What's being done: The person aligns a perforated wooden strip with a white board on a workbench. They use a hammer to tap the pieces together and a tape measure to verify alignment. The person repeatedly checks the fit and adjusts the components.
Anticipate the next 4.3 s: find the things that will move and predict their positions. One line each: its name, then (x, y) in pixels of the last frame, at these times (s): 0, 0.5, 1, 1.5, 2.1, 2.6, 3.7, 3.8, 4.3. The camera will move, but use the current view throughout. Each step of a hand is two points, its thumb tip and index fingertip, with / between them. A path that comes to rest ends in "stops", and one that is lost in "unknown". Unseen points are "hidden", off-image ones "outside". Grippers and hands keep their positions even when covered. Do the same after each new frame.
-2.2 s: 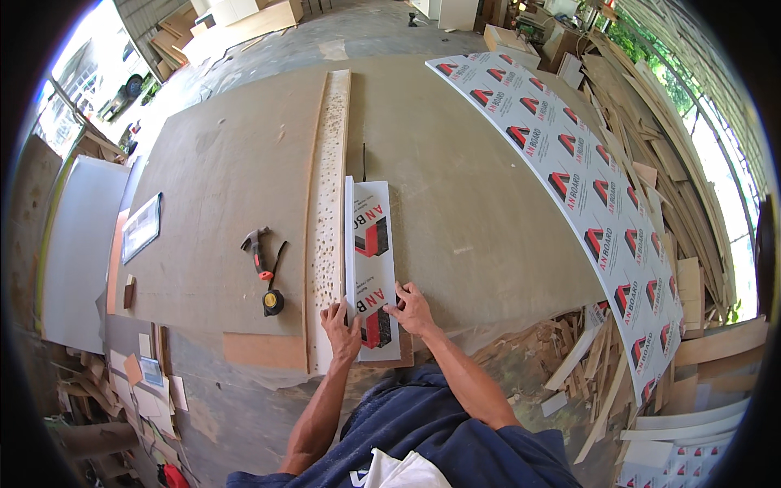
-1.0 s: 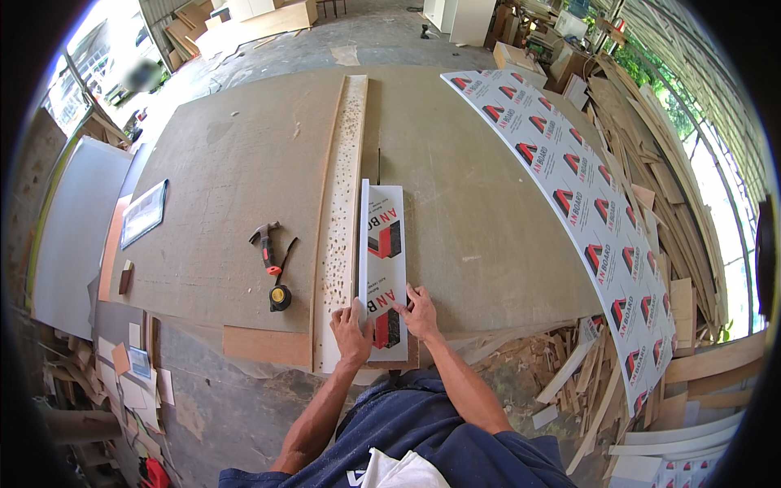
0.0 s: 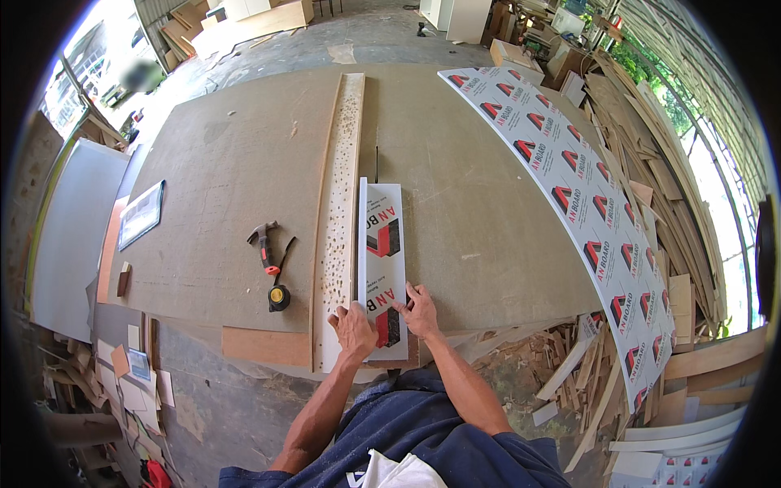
long perforated wooden guide strip with crosspiece: (339, 207) (339, 207) (339, 207) (339, 207) (339, 207) (338, 207) (304, 204) (308, 202) (315, 199)
small white AN BOARD printed panel: (387, 271) (386, 271) (388, 272) (453, 270) (489, 255) (490, 262) stops
narrow white board strip: (362, 265) (363, 265) (364, 267) (435, 265) (470, 258) stops
claw hammer with red and black handle: (265, 248) (265, 248) (265, 248) (265, 248) (265, 248) (265, 248) (263, 247) (270, 243) (254, 234)
left hand: (367, 325)/(360, 317) (365, 325)/(360, 315) (366, 325)/(362, 314) (434, 320)/(428, 309) (454, 314)/(442, 300) (345, 351)/(310, 331) (281, 251)/(266, 254) (287, 249)/(272, 252) (261, 243)/(270, 247)
right hand: (391, 304)/(407, 283) (392, 303)/(407, 283) (394, 303)/(405, 281) (456, 297)/(470, 284) (477, 292)/(478, 284) (403, 371)/(411, 376) (311, 359)/(329, 354) (302, 358)/(318, 350) (329, 287)/(314, 297)

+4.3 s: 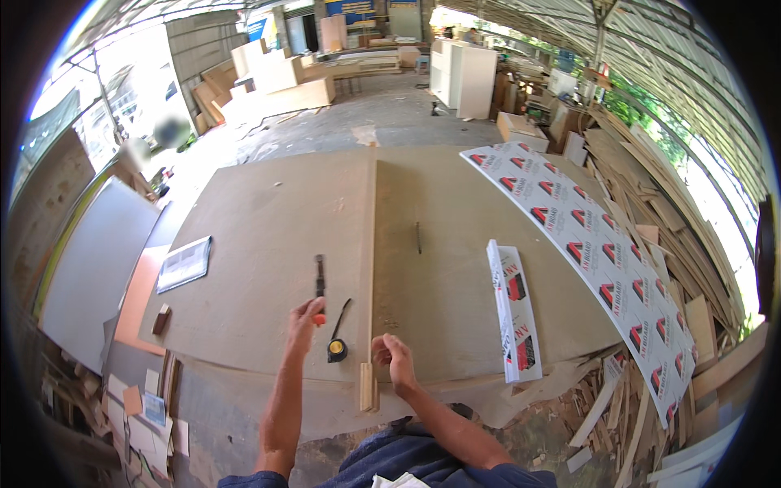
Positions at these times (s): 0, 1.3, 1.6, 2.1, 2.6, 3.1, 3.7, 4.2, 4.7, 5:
long perforated wooden guide strip with crosspiece: (369, 264) (364, 265) (363, 267) (368, 263) (357, 262) (362, 278) (357, 286) (371, 302) (357, 301) (350, 295)
claw hammer with red and black handle: (320, 288) (411, 335) (398, 332) (386, 329) (377, 333) (408, 327) (379, 311) (407, 289) (397, 291) (379, 288)
left hand: (319, 300)/(326, 305) (369, 364)/(365, 339) (368, 365)/(364, 342) (373, 362)/(365, 343) (359, 365)/(353, 345) (351, 405)/(347, 378) (346, 423)/(344, 392) outside/(343, 463) outside/(337, 468) outside/(334, 464)
right hand: (387, 336)/(372, 346) (402, 334)/(401, 339) (388, 337)/(396, 336) (384, 333)/(389, 333) (379, 334)/(386, 335) (391, 328)/(402, 327) (375, 322)/(382, 313) (400, 291)/(408, 288) (393, 293)/(404, 289) (381, 293)/(385, 289)

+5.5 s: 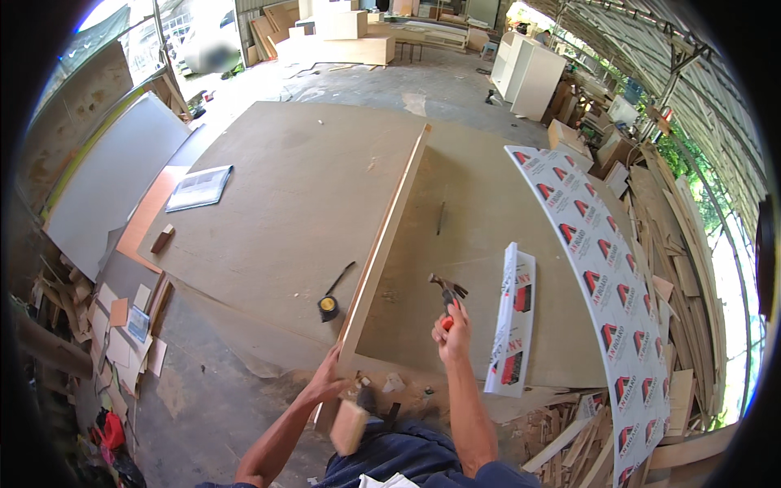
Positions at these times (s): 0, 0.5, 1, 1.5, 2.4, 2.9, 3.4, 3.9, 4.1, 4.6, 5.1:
long perforated wooden guide strip with crosspiece: (383, 246) (406, 247) (410, 241) (413, 241) (413, 241) (413, 241) (415, 239) (409, 244) stops
claw hammer with red and black handle: (448, 301) (577, 367) (571, 359) (560, 343) (463, 325) stops
black and yellow tape measure: (328, 307) (328, 307) (328, 307) (328, 307) (417, 325) (434, 309) (487, 264) (494, 249) stops
left hand: (348, 383)/(346, 343) (385, 363)/(376, 327) (393, 349)/(367, 318) (384, 330)/(357, 306) (425, 341)/(419, 316) (420, 312)/(417, 306) (407, 313)/(375, 285) (404, 348)/(382, 313) stops
right hand: (453, 307)/(451, 298) (574, 375)/(579, 365) (566, 365)/(577, 361) (552, 352)/(563, 346) (413, 338)/(415, 307) (431, 312)/(434, 297) (478, 264)/(478, 260) (487, 253)/(487, 248) (485, 252)/(485, 247) stops

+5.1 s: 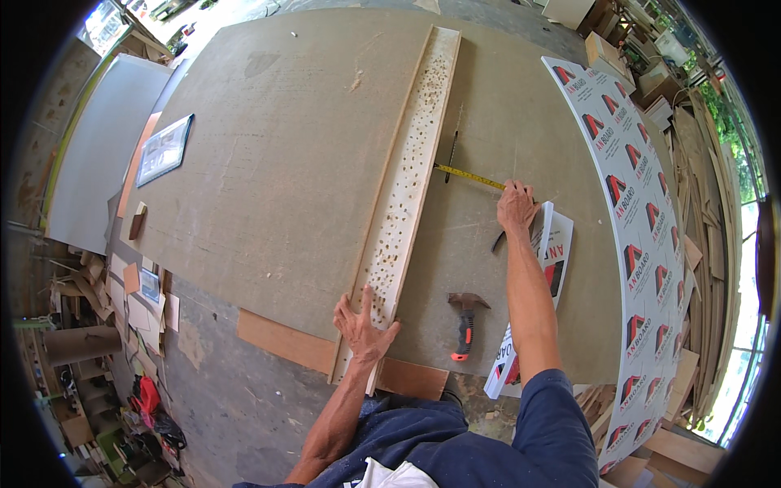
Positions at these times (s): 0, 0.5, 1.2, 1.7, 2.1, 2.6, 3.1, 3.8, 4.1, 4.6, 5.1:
black and yellow tape measure: (519, 196) (519, 197) (513, 200) (514, 200) (513, 199) (512, 199) (511, 199) (514, 199) (549, 214) (583, 326) (584, 333)
left hand: (394, 325)/(368, 287) (395, 322)/(367, 287) (395, 323)/(368, 287) (394, 324)/(369, 288) (392, 323)/(367, 289) (390, 323)/(364, 288) (389, 323)/(364, 287) (393, 319)/(367, 285) (391, 312)/(362, 282) (388, 308)/(358, 278) (375, 257)/(345, 235)
right hand: (507, 194)/(507, 189) (506, 195)/(507, 189) (502, 196)/(504, 189) (502, 196)/(505, 189) (501, 196)/(503, 190) (499, 197)/(502, 191) (498, 197)/(502, 189) (502, 195)/(506, 187) (544, 208)/(565, 200) (583, 318)/(597, 318) (458, 327)/(481, 320)

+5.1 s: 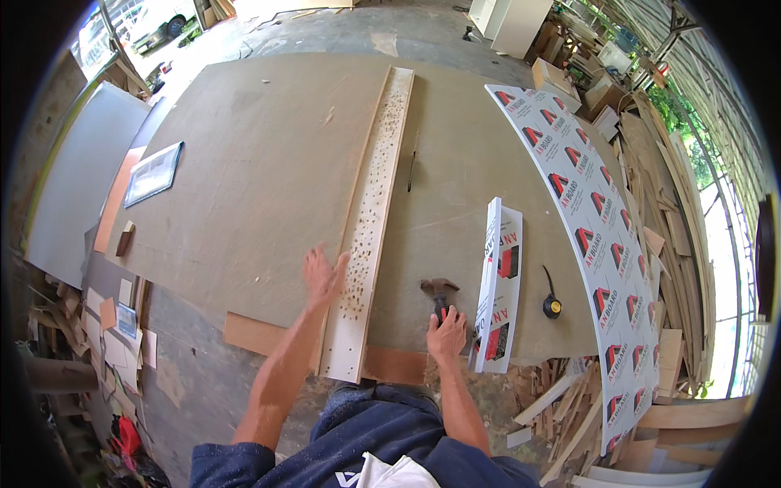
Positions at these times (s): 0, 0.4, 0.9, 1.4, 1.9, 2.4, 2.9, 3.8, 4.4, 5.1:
narrow white board strip: (487, 287) (487, 287) (487, 287) (487, 287) (487, 287) (487, 287) (487, 287) (487, 287) (479, 278) (445, 274)
claw hammer with red and black handle: (441, 305) (420, 303) (413, 212) (407, 227) (396, 136) (396, 108) (320, 174) (290, 227) stops
left hand: (351, 259)/(323, 245) (367, 237)/(336, 211) (375, 244)/(345, 216) unknown
right hand: (433, 317)/(453, 308) (410, 311)/(417, 316) (396, 228)/(413, 221) (393, 234)/(407, 230) (395, 150)/(406, 153) (392, 120)/(404, 128) (319, 188)/(329, 182) (562, 379)/(561, 381) (584, 355)/(583, 356) (546, 370)/(539, 375)

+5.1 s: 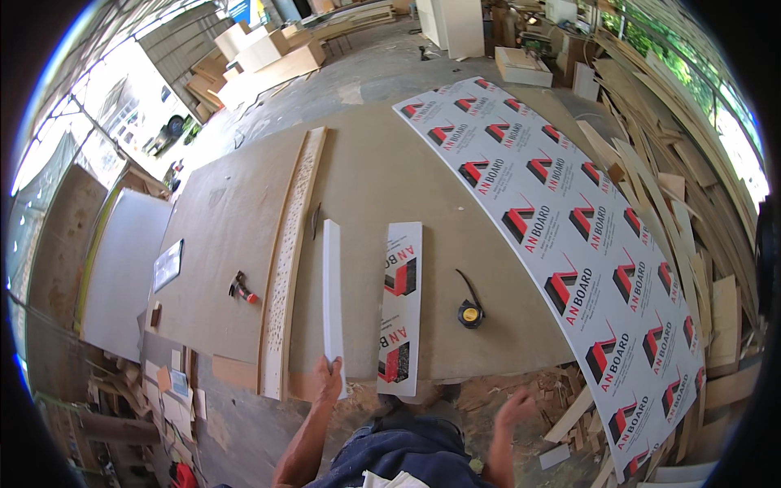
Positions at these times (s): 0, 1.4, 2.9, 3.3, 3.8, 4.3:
small white AN BOARD printed panel: (400, 309) (314, 323) (305, 323) (306, 322) stops
narrow white board strip: (333, 305) (290, 310) stops
left hand: (338, 359)/(332, 364) (302, 355)/(292, 340) (301, 396)/(306, 373) stops
right hand: (522, 388)/(518, 394) (311, 353)/(331, 329) (328, 398)/(327, 352) stops

